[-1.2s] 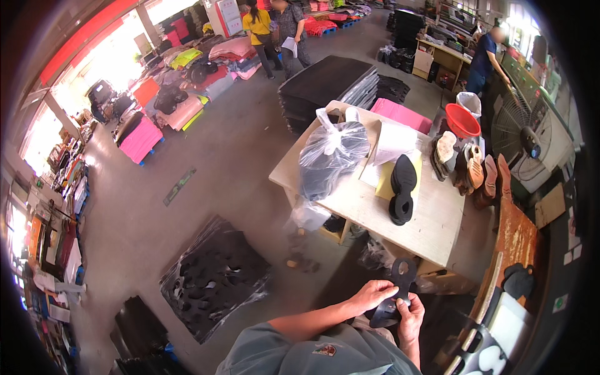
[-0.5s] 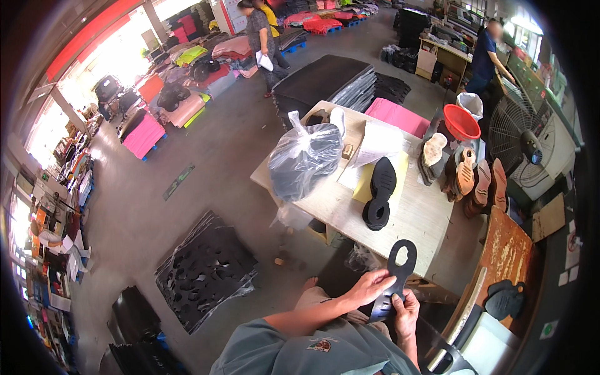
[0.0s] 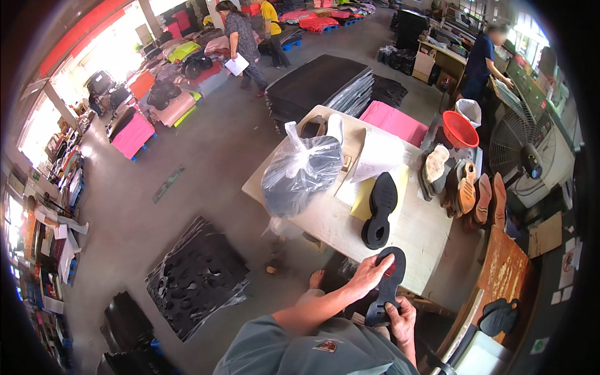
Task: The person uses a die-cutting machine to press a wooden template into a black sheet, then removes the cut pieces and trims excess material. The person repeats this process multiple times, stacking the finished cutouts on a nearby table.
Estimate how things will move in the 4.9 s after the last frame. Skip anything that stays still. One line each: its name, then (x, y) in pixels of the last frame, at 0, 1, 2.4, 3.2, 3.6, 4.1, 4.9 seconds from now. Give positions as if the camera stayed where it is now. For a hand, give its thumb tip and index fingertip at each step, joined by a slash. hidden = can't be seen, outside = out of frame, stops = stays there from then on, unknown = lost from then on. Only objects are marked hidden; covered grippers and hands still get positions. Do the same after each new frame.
black die-cut sole piece: (386, 290) (361, 230) (386, 222) stops
left hand: (392, 257)/(395, 264) (366, 200)/(373, 208) (383, 216)/(386, 215) stops
right hand: (387, 304)/(386, 304) (370, 233)/(369, 236) (396, 227)/(394, 229) stops

